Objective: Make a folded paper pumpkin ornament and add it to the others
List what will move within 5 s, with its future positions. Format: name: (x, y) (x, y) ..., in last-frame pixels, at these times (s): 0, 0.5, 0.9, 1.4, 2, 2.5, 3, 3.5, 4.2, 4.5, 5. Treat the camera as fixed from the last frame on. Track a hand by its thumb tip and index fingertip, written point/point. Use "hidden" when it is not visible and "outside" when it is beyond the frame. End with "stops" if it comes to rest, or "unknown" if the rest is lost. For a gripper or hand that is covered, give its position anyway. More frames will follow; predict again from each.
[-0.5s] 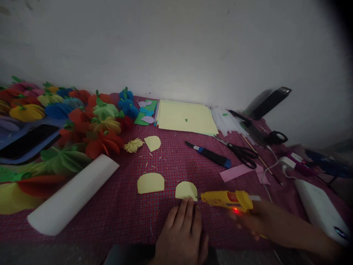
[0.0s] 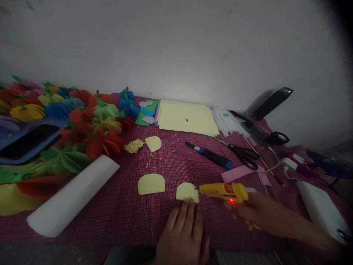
yellow hot glue gun: (227, 193) (222, 188) (219, 187) (214, 187) (208, 192) (214, 194) (221, 195) (226, 196) (229, 194) (238, 202) (238, 202)
left hand: (208, 234)/(202, 210) (209, 234)/(202, 211) (209, 234)/(202, 210) (209, 234)/(201, 211) (208, 234)/(201, 211) (208, 234)/(202, 211) (209, 240)/(205, 216) (153, 190)/(153, 171) (153, 188)/(154, 178) (153, 185)/(154, 178) (146, 175)/(150, 170)
right hand: (224, 206)/(231, 213) (219, 200)/(223, 205) (215, 199)/(221, 205) (210, 198)/(215, 204) (206, 206)/(209, 212) (212, 212)/(212, 214) unknown

